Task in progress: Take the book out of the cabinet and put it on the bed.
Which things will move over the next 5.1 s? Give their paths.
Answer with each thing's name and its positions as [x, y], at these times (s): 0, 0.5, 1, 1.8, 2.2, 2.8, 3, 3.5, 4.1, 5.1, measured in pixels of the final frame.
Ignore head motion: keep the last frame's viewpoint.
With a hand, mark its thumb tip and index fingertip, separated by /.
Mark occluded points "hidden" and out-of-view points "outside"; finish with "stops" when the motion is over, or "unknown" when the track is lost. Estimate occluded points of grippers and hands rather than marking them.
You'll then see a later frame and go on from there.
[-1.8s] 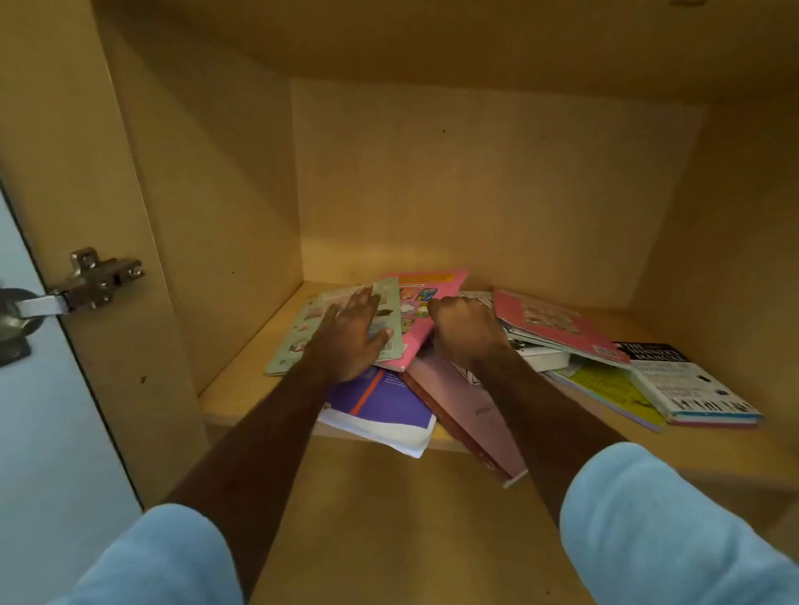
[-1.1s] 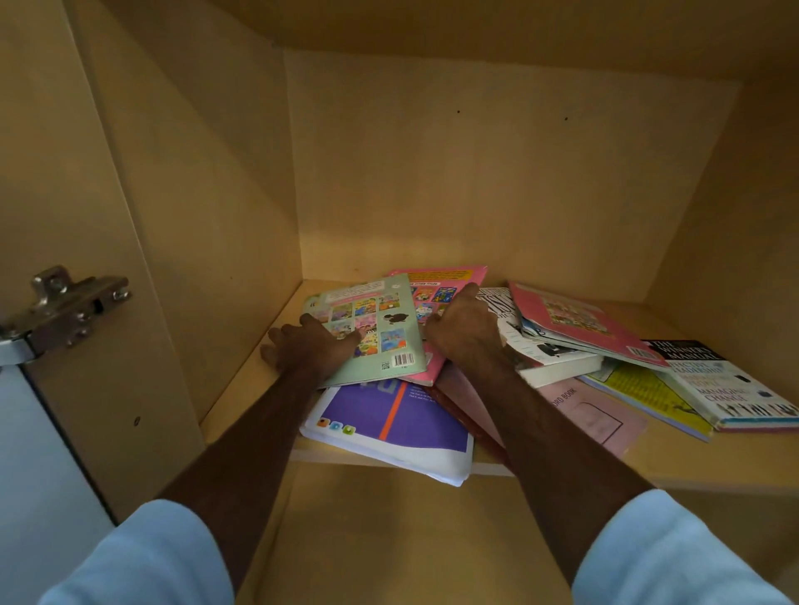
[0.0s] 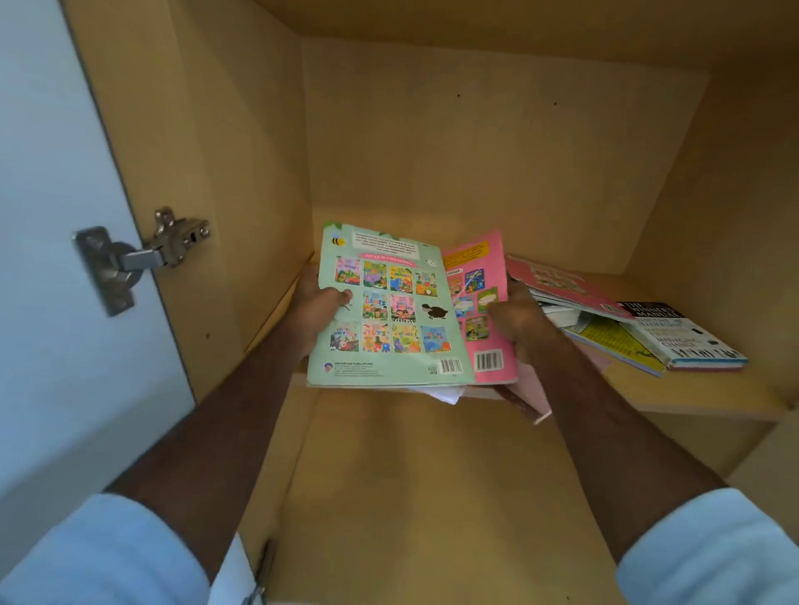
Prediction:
light green picture book: [387, 307] [350, 451] outside hidden hidden hidden hidden hidden hidden hidden
pink picture book with yellow banner: [472, 308] [484, 353] outside hidden hidden hidden hidden hidden hidden hidden
left hand: [350, 298]/[337, 278] [277, 473]/[266, 442] outside unknown
right hand: [484, 313]/[484, 296] [530, 362]/[531, 344] [432, 574]/[419, 541] unknown

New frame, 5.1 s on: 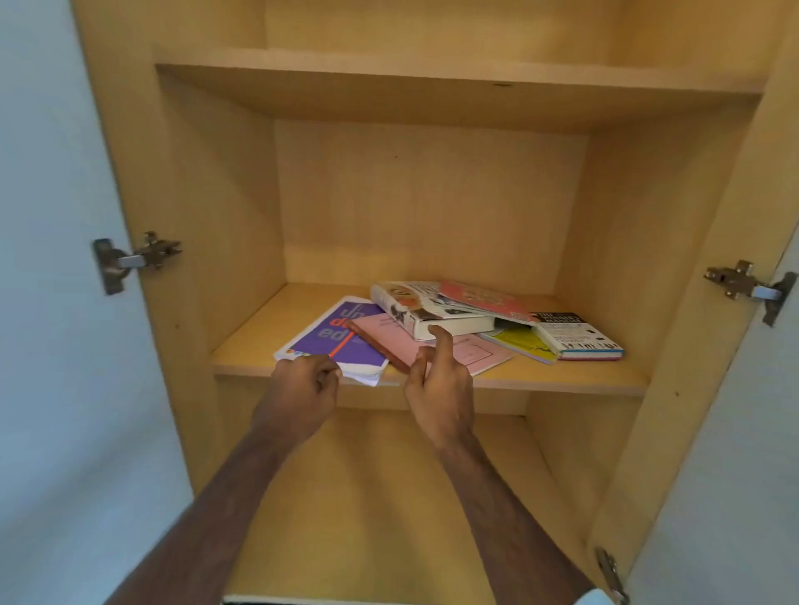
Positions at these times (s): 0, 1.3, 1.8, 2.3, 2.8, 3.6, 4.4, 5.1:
pale pink practical record book: [418, 346] [433, 338] [379, 334] [342, 341] [299, 284] [248, 381] hidden hidden
pink colouring book with white text box: [487, 301] [483, 294] [471, 303] [450, 310] [428, 316] [392, 326] outside hidden
left hand: [337, 373]/[342, 383] [426, 351]/[412, 343] [336, 340]/[341, 334] [300, 337]/[310, 332] [246, 294]/[258, 286] [181, 437]/[187, 413] unknown
right hand: [425, 355]/[436, 328] [507, 311]/[507, 323] [493, 336]/[498, 322] [479, 336]/[480, 330] [458, 345]/[462, 331] [437, 373]/[439, 341] outside unknown

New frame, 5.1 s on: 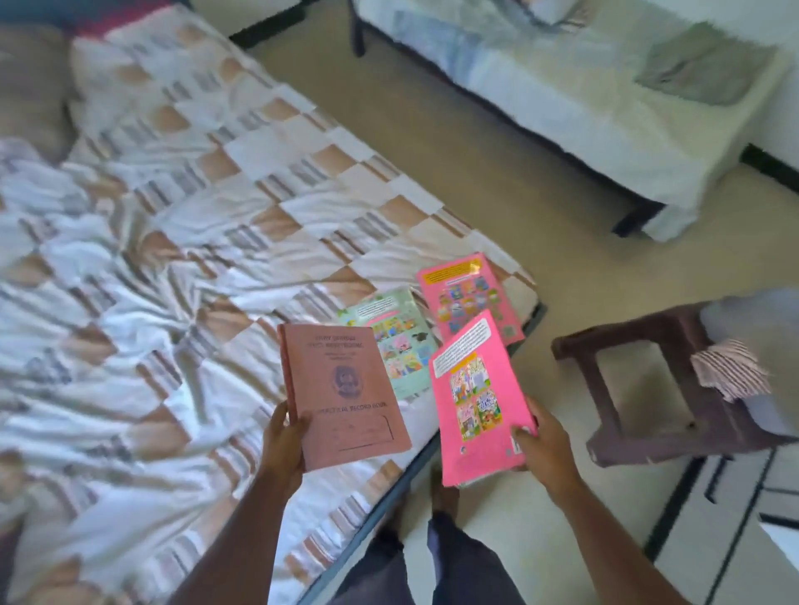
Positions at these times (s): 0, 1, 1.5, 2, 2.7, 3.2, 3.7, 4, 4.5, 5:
pale pink practical record book: [343, 393] [314, 388] stops
pink colouring book with white text box: [478, 399] [428, 345] stops
left hand: [309, 420]/[307, 403] [343, 396]/[313, 370] [516, 294]/[501, 243] unknown
right hand: [516, 429]/[508, 398] [436, 372]/[447, 344] [540, 293]/[568, 246] unknown

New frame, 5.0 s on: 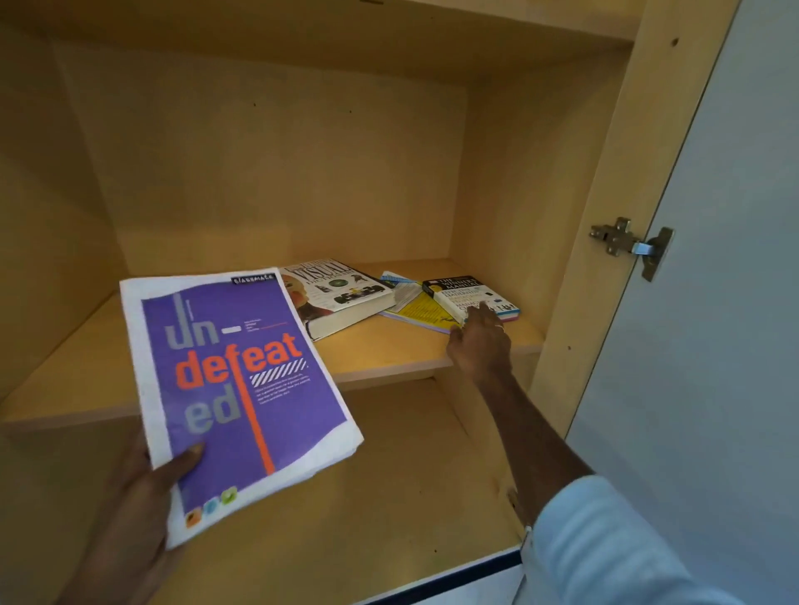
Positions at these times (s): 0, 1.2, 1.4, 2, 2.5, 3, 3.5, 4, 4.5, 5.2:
purple 'undefeated' notebook: [235, 387] [324, 379] [299, 402] outside hidden hidden hidden hidden hidden hidden
The Winner's Manual book: [469, 298] [439, 350] [435, 354] [233, 460] outside hidden hidden hidden hidden hidden
left hand: [206, 445]/[198, 401] [291, 427]/[285, 396] [259, 461]/[251, 426] outside unknown
right hand: [456, 329]/[473, 311] [449, 360]/[449, 362] [450, 368]/[450, 365] [253, 500]/[248, 473] outside unknown

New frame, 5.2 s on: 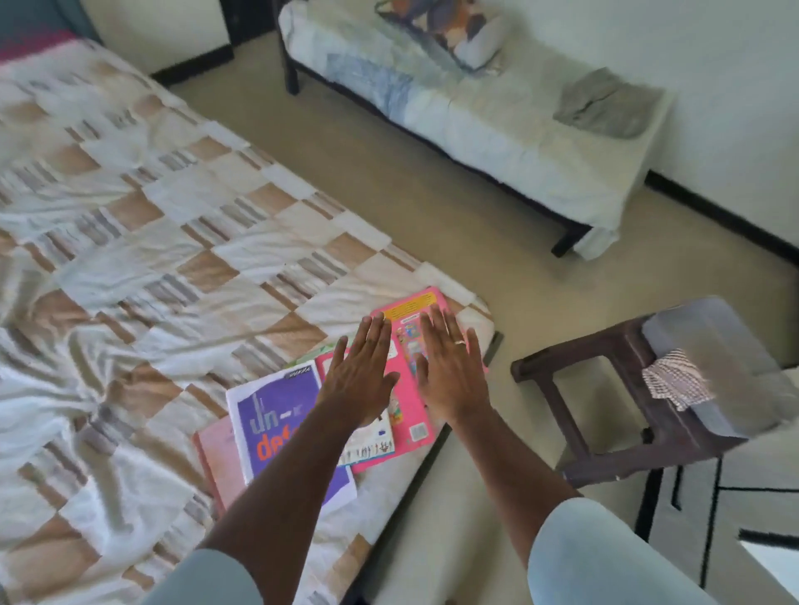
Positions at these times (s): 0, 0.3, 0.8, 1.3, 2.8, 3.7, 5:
left hand: [396, 367]/[381, 317] [613, 301]/[603, 237] unknown
right hand: [421, 353]/[426, 316] [672, 302]/[707, 231] unknown

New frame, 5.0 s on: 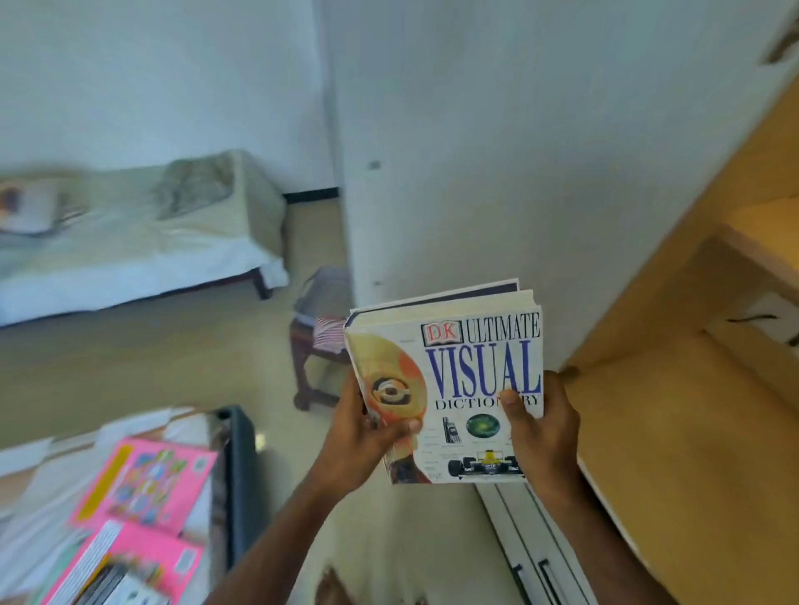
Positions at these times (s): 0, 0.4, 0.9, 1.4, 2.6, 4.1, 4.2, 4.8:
thick white Visual Dictionary: [452, 389] [114, 486] outside outside hidden hidden hidden hidden
left hand: [410, 426]/[383, 374] [133, 520]/[101, 498] outside outside [135, 301]/[126, 259] outside outside outside
right hand: [505, 382]/[510, 374] [176, 435]/[211, 431] [45, 602]/[81, 604] outside [141, 283]/[95, 232] outside outside outside

